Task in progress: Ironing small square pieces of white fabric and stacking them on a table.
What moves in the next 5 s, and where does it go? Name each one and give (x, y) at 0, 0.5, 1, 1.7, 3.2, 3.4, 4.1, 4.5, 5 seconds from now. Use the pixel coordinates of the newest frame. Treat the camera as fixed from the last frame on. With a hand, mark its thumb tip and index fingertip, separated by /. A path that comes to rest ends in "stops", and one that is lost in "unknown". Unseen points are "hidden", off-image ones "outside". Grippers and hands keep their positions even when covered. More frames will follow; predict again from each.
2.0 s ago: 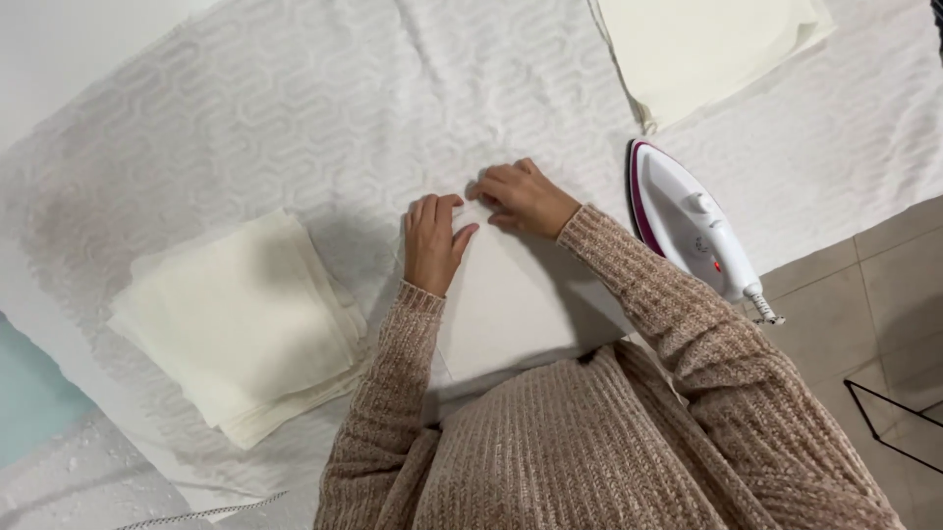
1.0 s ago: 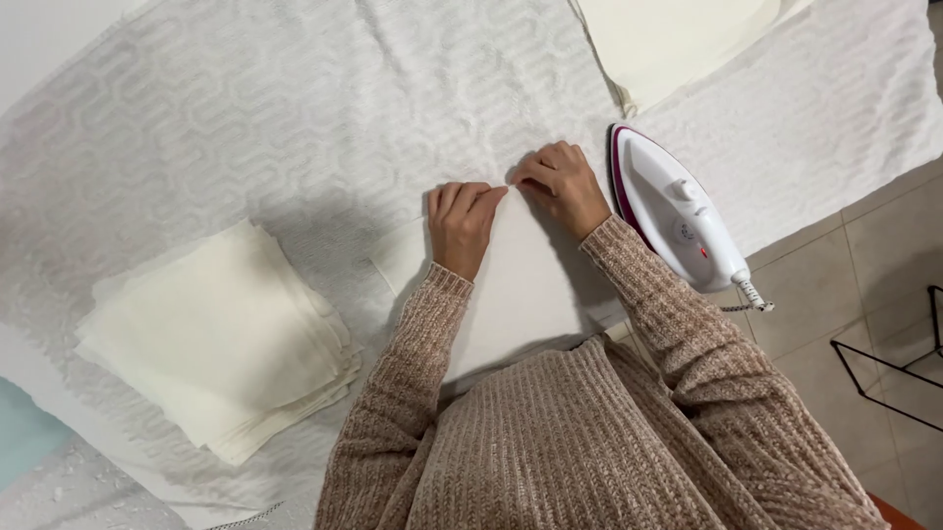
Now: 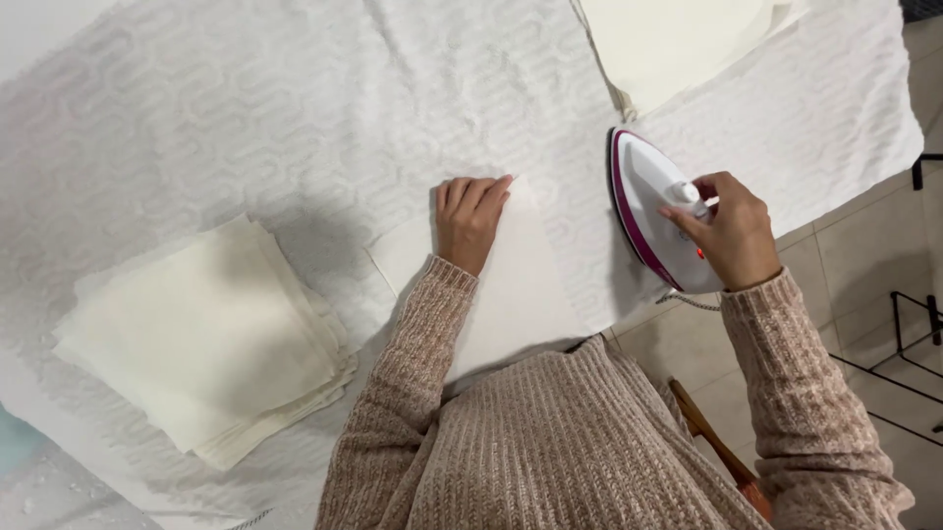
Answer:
white and magenta iron: (666, 211) (618, 219) (589, 213) (560, 196) (513, 167) (496, 171) (445, 179) (419, 185) (428, 191)
white fabric square: (498, 277) (497, 284) (489, 292) (479, 294) (447, 285) (446, 284) (450, 288) stops
left hand: (507, 191)/(508, 176) (505, 197)/(509, 190) (483, 205)/(487, 201) (451, 212)/(456, 206) (343, 248)/(353, 239) (342, 245)/(352, 236) (326, 246)/(341, 235) (289, 257)/(285, 234) (301, 253)/(297, 222)
right hand: (670, 211)/(701, 183) (615, 230)/(639, 223) (586, 233)/(609, 212) (557, 225)/(581, 202) (515, 207)/(530, 170) (496, 210)/(514, 178) (437, 223)/(447, 179) (408, 222)/(420, 184) (413, 223)/(434, 188)

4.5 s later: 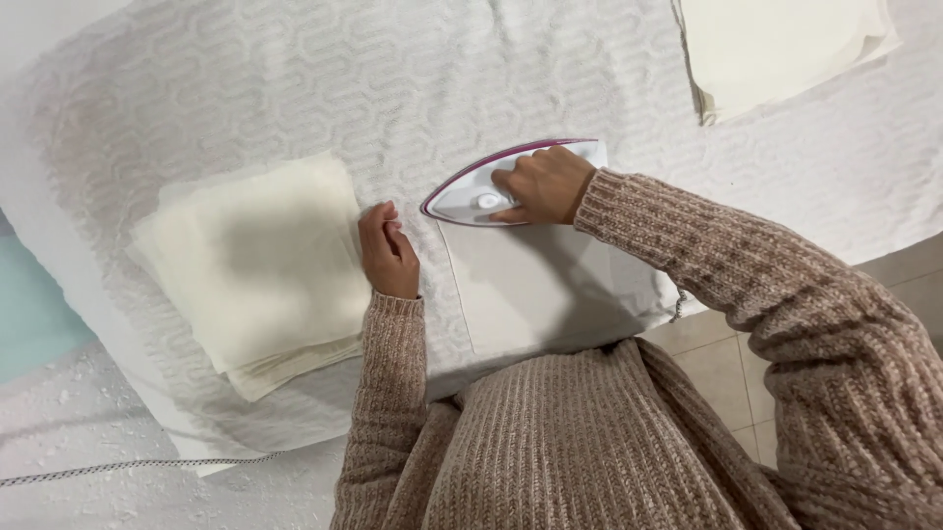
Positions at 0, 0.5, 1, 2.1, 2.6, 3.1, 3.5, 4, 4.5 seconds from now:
white and magenta iron: (510, 184) (516, 191) (570, 183) (504, 193) (565, 194) (678, 200) (719, 200) stops
white fabric square: (528, 272) (528, 272) (528, 272) (528, 272) (528, 272) (528, 272) (557, 264) (550, 259) (540, 232)
left hand: (388, 223)/(391, 201) (397, 223)/(404, 191) (415, 228)/(438, 202) (388, 236)/(376, 194) (478, 240)/(464, 195) (495, 228)/(476, 197) (498, 225)/(487, 210) (478, 216)/(470, 203) (464, 188)/(457, 187)
right hand: (494, 216)/(509, 187) (497, 219)/(520, 193) (558, 196)/(586, 174) (484, 218)/(506, 194) (553, 205)/(580, 184) (678, 190)/(715, 186) (521, 212)/(516, 181) (574, 192)/(578, 173) (582, 150)/(591, 139)

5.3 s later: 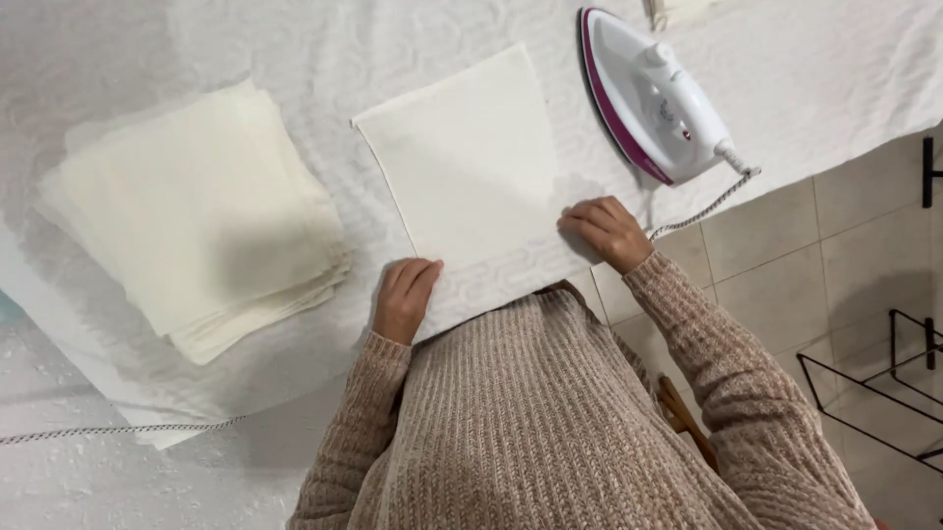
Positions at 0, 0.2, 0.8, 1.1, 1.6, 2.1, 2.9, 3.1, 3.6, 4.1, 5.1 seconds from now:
white and magenta iron: (648, 97) (648, 97) (648, 97) (648, 97) (648, 97) (648, 97) (648, 97) (648, 97) (632, 101) (628, 185) (618, 212)
white fabric square: (464, 159) (467, 160) (462, 180) stops
left hand: (438, 271)/(439, 263) (432, 272)/(439, 266) (426, 284)/(429, 281) (426, 289)/(434, 281) (475, 290)/(490, 290) (558, 296)/(554, 254) (560, 290)/(556, 249) (560, 288)/(556, 248) (562, 289)/(553, 242) (558, 285)/(554, 243) (500, 252)/(499, 248)
right hand: (568, 220)/(563, 221) (573, 224)/(568, 224) (563, 236)/(564, 227) (562, 230)/(567, 221) (563, 229)/(570, 220) (560, 229)/(567, 220) (559, 233)/(563, 224) (558, 232)/(563, 223) (643, 117)/(680, 60) (638, 210)/(657, 186) (614, 255)/(632, 227)

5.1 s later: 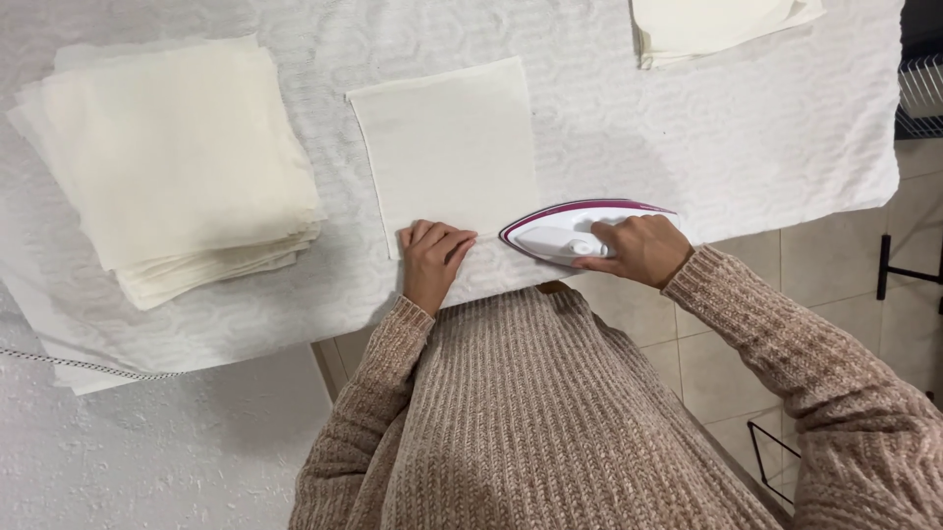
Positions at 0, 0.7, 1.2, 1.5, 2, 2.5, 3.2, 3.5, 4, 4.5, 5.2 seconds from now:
white and magenta iron: (586, 236) (568, 235) (577, 233) (580, 234) (576, 234) (546, 240) (538, 240) (541, 241) (601, 238) (634, 240) (519, 247)
white fabric square: (449, 158) (454, 156) (472, 156) (467, 154) (467, 157) (458, 161) stops
left hand: (473, 238)/(473, 235) (474, 234)/(468, 218) (415, 258)/(412, 248) (419, 249)/(412, 250) (423, 250)/(411, 253) (434, 248)/(422, 246) (440, 249)/(428, 229) (435, 249)/(422, 229) (413, 259)/(399, 240) (402, 265)/(387, 245) (377, 251)/(375, 239)
right hand: (580, 260)/(600, 238) (558, 261)/(579, 239) (570, 258)/(590, 234) (571, 259)/(592, 236) (567, 262)/(589, 240) (535, 267)/(558, 246) (528, 267)/(549, 246) (530, 266)/(551, 242) (593, 260)/(614, 238) (624, 260)/(644, 242) (507, 272)/(532, 256)

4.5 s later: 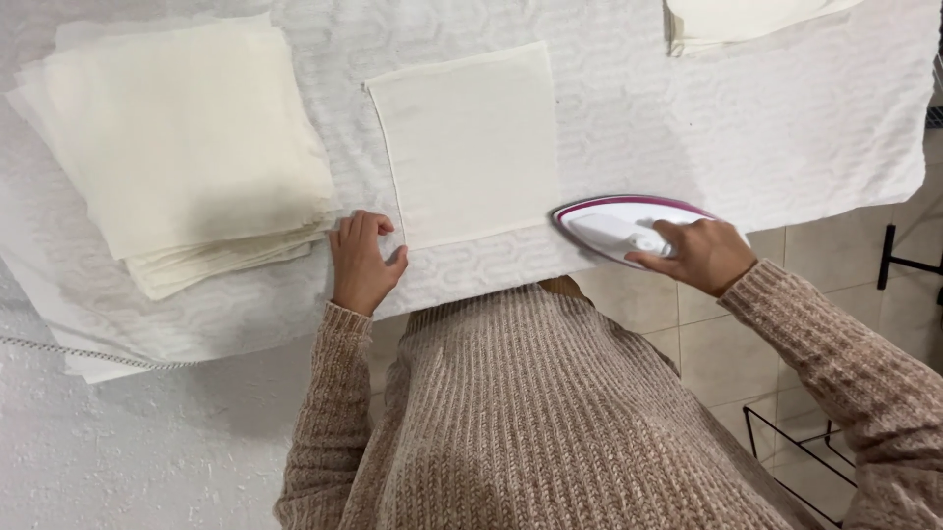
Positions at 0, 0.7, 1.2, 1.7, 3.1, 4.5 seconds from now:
white and magenta iron: (644, 233) (523, 239) (519, 238) (551, 241) (699, 119) (699, 119)
white fabric square: (469, 146) (469, 146) (469, 146) (469, 146) (470, 118) outside
left hand: (405, 252)/(390, 230) (379, 236)/(378, 224) (387, 248)/(382, 221) (456, 272)/(462, 241) (490, 64)/(481, 30) outside
right hand: (632, 252)/(653, 234) (512, 262)/(538, 245) (510, 262)/(533, 237) (539, 262)/(562, 237) (593, 163)/(617, 135) outside

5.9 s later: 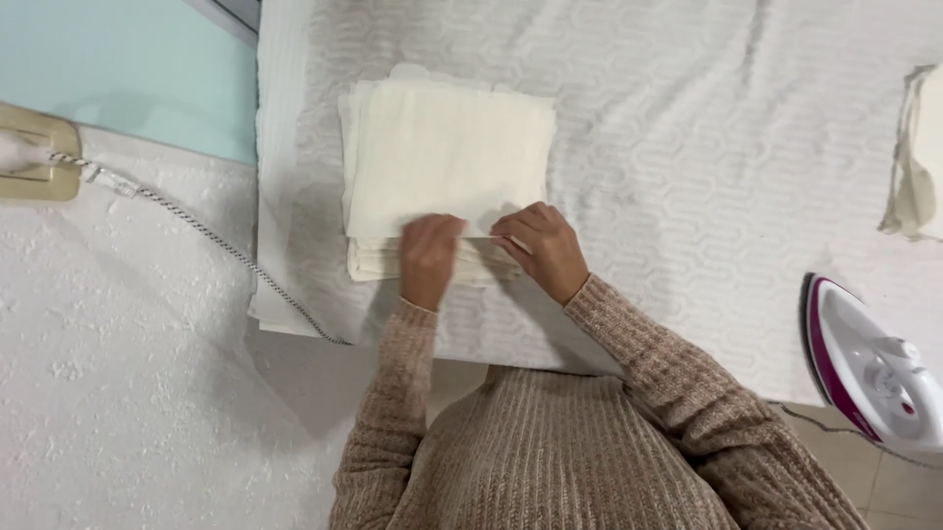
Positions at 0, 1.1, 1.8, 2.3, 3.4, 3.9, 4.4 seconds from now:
white and magenta iron: (875, 368) (875, 368) (875, 368) (875, 368) (875, 368) (875, 368) (791, 390)
white fabric square: (449, 165) (659, 239) (687, 376) (688, 333) (624, 273) (629, 280) (667, 289)
left hand: (454, 226)/(463, 223) (595, 302)/(622, 306) (684, 341)/(695, 321) (687, 276)/(692, 265) (561, 324)/(541, 292) (555, 339)/(545, 301) (579, 322)/(588, 299)
right hand: (495, 238)/(496, 232) (766, 322)/(770, 312) (809, 439)/(785, 434) (824, 320)/(844, 311) (686, 356)/(734, 333) (820, 403)/(891, 389) (750, 393)/(747, 414)

